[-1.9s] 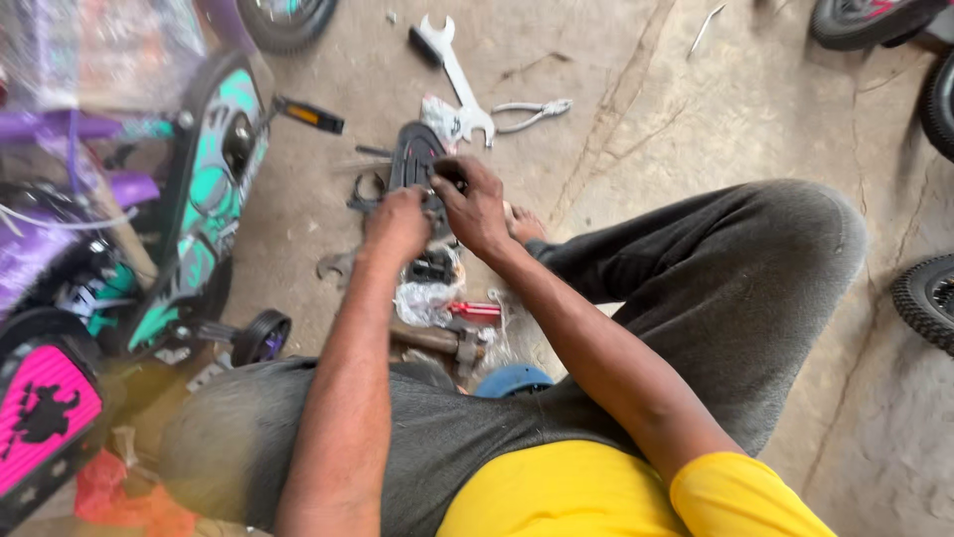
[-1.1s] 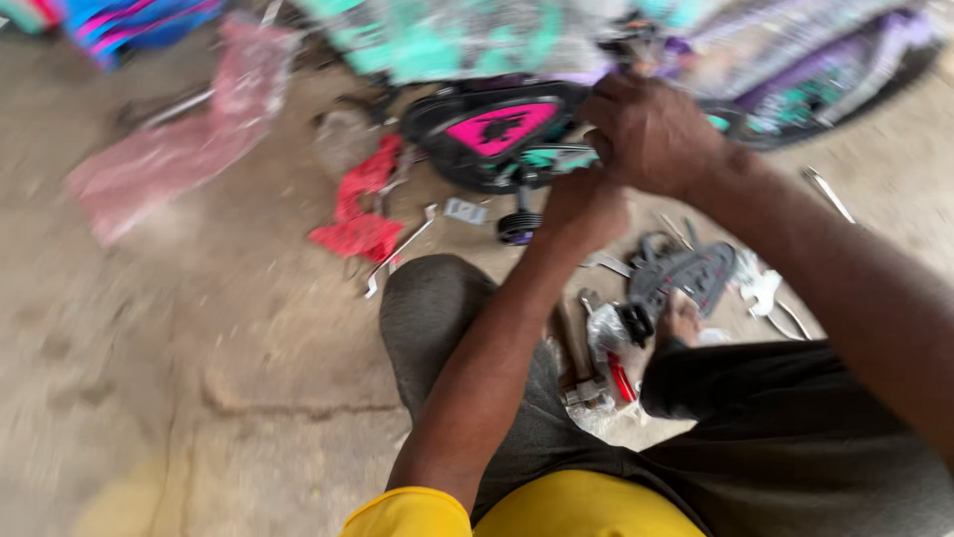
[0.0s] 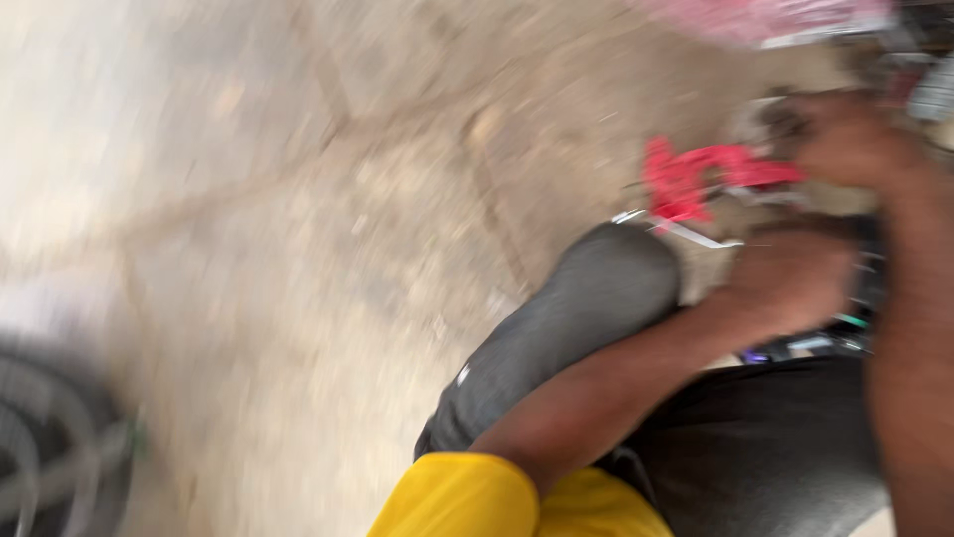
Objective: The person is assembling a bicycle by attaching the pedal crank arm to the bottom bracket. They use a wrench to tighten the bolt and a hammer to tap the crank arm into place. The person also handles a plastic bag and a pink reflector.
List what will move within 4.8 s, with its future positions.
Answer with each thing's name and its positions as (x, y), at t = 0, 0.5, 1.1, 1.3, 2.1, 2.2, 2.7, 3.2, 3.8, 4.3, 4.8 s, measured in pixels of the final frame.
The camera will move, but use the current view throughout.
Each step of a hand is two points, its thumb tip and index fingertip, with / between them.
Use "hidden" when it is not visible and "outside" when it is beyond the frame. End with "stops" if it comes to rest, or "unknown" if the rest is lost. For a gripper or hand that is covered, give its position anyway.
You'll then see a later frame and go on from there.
pink printed plastic bag: (768, 18) (768, 18) (768, 18) (768, 18) outside outside outside (674, 2) (661, 11) outside outside
red plastic wrapper strip: (693, 176) (693, 176) (693, 176) (700, 173) (717, 109) (733, 66) (679, 111) (658, 140) stops
crumpled clear plastic wrapper: (767, 104) (767, 104) (767, 104) (767, 104) (804, 51) (817, 24) (817, 24) (788, 76) (788, 105) stops
left hand: (834, 290)/(828, 265) (705, 109)/(702, 108) (654, 101)/(656, 64) (646, 104)/(647, 57) (617, 176)/(616, 147) (612, 182)/(610, 153) (605, 195)/(600, 165) (625, 190)/(611, 164) (635, 191)/(621, 174) (699, 113)/(693, 101) (687, 131)/(672, 108)
right hand: (773, 154)/(771, 124) (724, 172)/(720, 170) (639, 223)/(662, 206) (631, 216)/(659, 198) (614, 129)/(626, 108) (635, 116)/(649, 99) (646, 188)/(659, 179) (676, 197)/(685, 195) (688, 206)/(693, 204) unknown

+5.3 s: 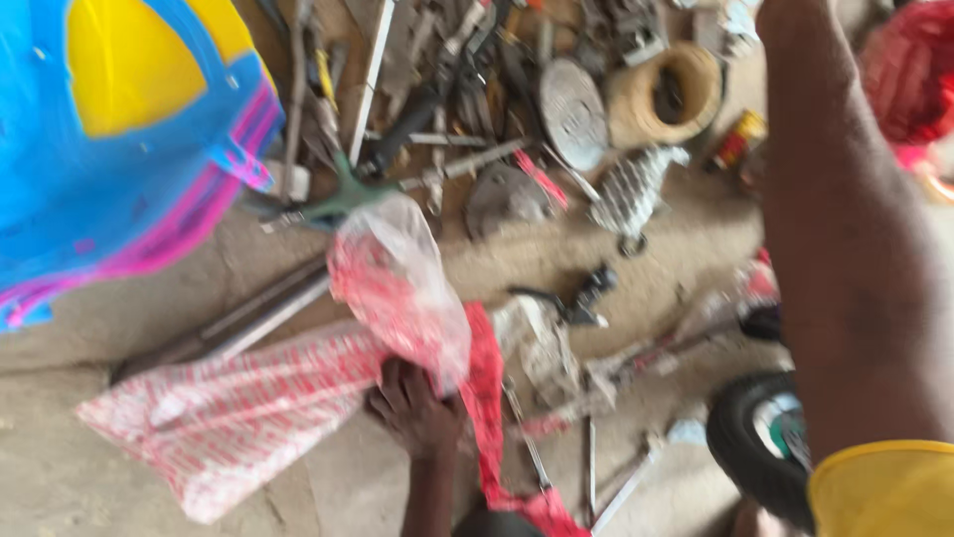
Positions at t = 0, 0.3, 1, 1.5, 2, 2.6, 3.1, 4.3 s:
pink printed plastic bag: (291, 380) (270, 435) outside stops
silver offset ring spanner: hidden (630, 262) outside outside outside outside hidden hidden
left hand: (446, 377)/(410, 362) (385, 421)/(373, 417) (391, 501)/(355, 481) outside outside outside outside outside
right hand: outside (661, 295)/(644, 265) outside outside outside outside outside (594, 499)/(603, 471)

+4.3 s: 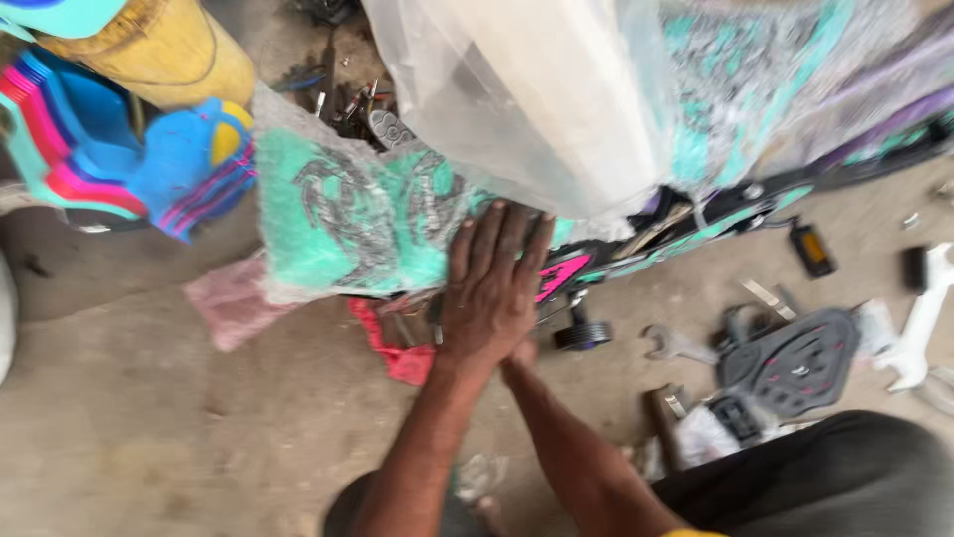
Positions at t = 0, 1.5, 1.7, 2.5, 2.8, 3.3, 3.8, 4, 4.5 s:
silver offset ring spanner: hidden (600, 278) (619, 273) (623, 302) (614, 287) (622, 291) (644, 366) stops
large dark open-end wrench: (686, 348) (686, 348) (686, 348) (686, 348) (686, 348) (686, 348) (686, 348) (672, 339) (653, 318)
left hand: (515, 262)/(534, 199) (548, 291)/(559, 262) (544, 291)/(559, 264) (525, 297)/(556, 267) (521, 308)/(547, 276) (525, 313)/(541, 281) (541, 326)/(542, 319) (551, 329)/(542, 316) (589, 327)/(556, 282)
right hand: (465, 277)/(471, 262) (578, 285)/(591, 276) (584, 283)/(603, 275) (591, 302)/(610, 300) (592, 288)/(601, 282) (592, 327)/(602, 318) (676, 331)/(672, 316) (667, 352)/(673, 323) (644, 310)/(641, 298)

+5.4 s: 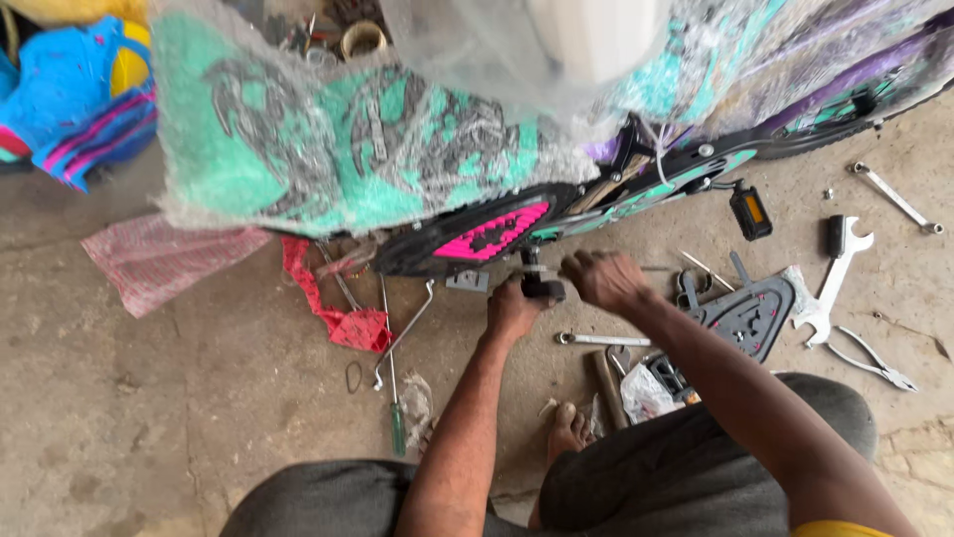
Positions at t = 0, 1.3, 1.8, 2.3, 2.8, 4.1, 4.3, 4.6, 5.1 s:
silver offset ring spanner: (607, 340) (607, 340) (598, 319) (579, 280) (602, 258) (638, 316) (643, 338) (651, 373) (651, 373)
large dark open-end wrench: (574, 272) (666, 310) (673, 332) stops
left hand: (555, 301)/(540, 274) (547, 294)/(522, 276) (523, 277)/(516, 264) (527, 277)/(519, 260) (526, 257)/(517, 273) (505, 302)/(506, 281) (519, 297)/(510, 264) (532, 279)/(507, 245) (520, 258)/(512, 251)
right hand: (570, 273)/(571, 266) (623, 305)/(622, 292) (593, 312)/(581, 309) (553, 273)/(559, 268) (552, 282)/(565, 276) (604, 299)/(616, 300) (563, 271)/(563, 278) (543, 258)/(532, 265) (541, 254)/(535, 270)

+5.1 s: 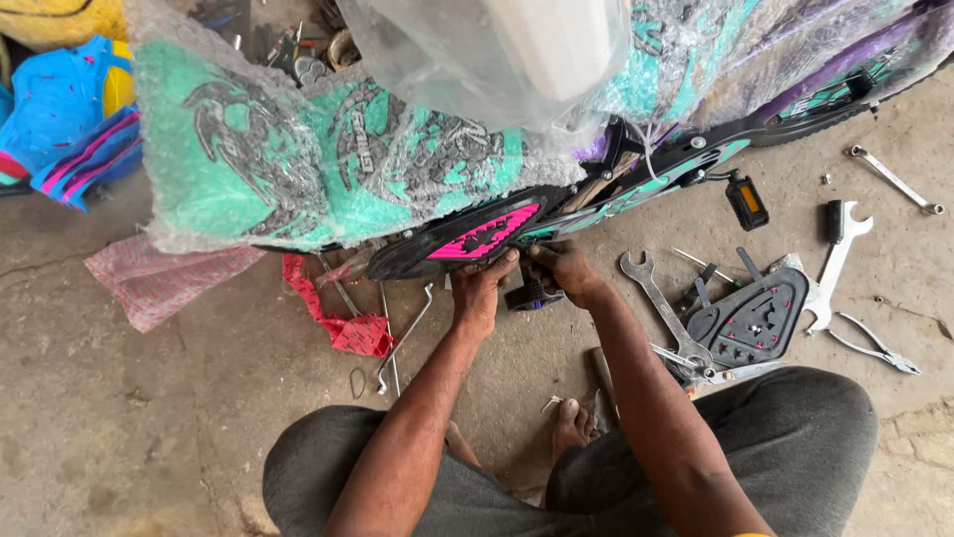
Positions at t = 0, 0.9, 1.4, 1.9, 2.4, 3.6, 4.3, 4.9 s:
silver offset ring spanner: (671, 355) (671, 355) (671, 355) (671, 355) (671, 355) (671, 355) (606, 295) (479, 289)
large dark open-end wrench: (665, 310) (653, 298) (665, 302) (588, 263) (594, 272) (699, 276) (711, 298) (711, 298)
left hand: (513, 254)/(505, 248) (508, 243)/(501, 240) (509, 241)/(493, 228) (513, 244)/(493, 226) (515, 245)/(500, 231) (544, 273)/(524, 269) (522, 312)/(487, 288) (536, 301)/(504, 278)
right hand: (535, 248)/(530, 265) (641, 304)/(650, 283) (611, 285)/(605, 270) (577, 261)/(579, 256) (568, 271)/(572, 264) (642, 287)/(643, 279) (585, 277)/(577, 277) (518, 260)/(504, 262)

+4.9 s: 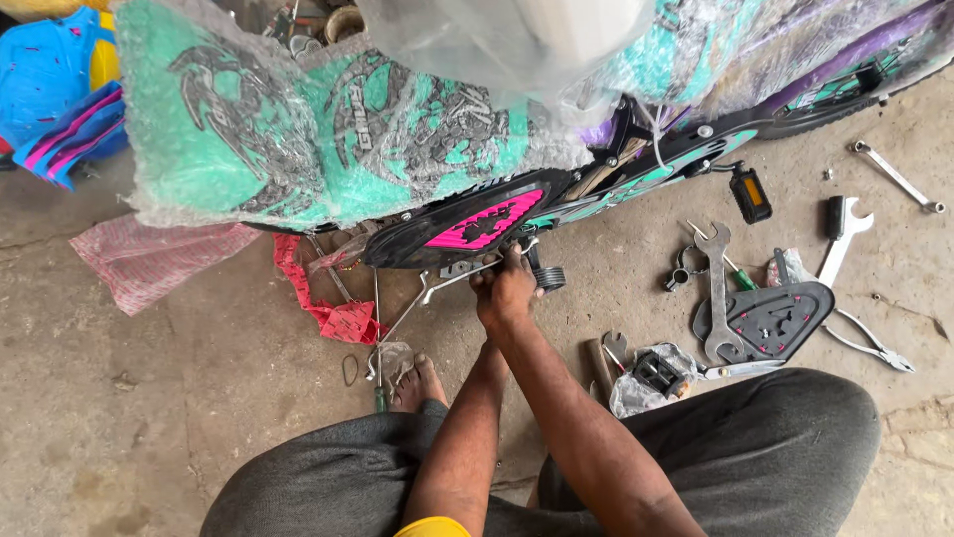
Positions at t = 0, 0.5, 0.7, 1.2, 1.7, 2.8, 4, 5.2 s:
silver offset ring spanner: (477, 270) (493, 255) (503, 252) (544, 295) (621, 291) (577, 249) (569, 249) (600, 239)
left hand: (534, 293)/(504, 268) (534, 293)/(506, 267) (534, 297)/(508, 270) (527, 292)/(503, 266) (564, 255)/(556, 232) (510, 267)/(512, 246) (517, 257)/(515, 255) (510, 255)/(515, 252)
right hand: (518, 249)/(504, 251) (514, 267)/(498, 264) (512, 273)/(504, 269) (536, 292)/(539, 281) (645, 275)/(644, 279) (563, 238)/(551, 239) (582, 232)/(570, 236) (537, 229)/(552, 226)

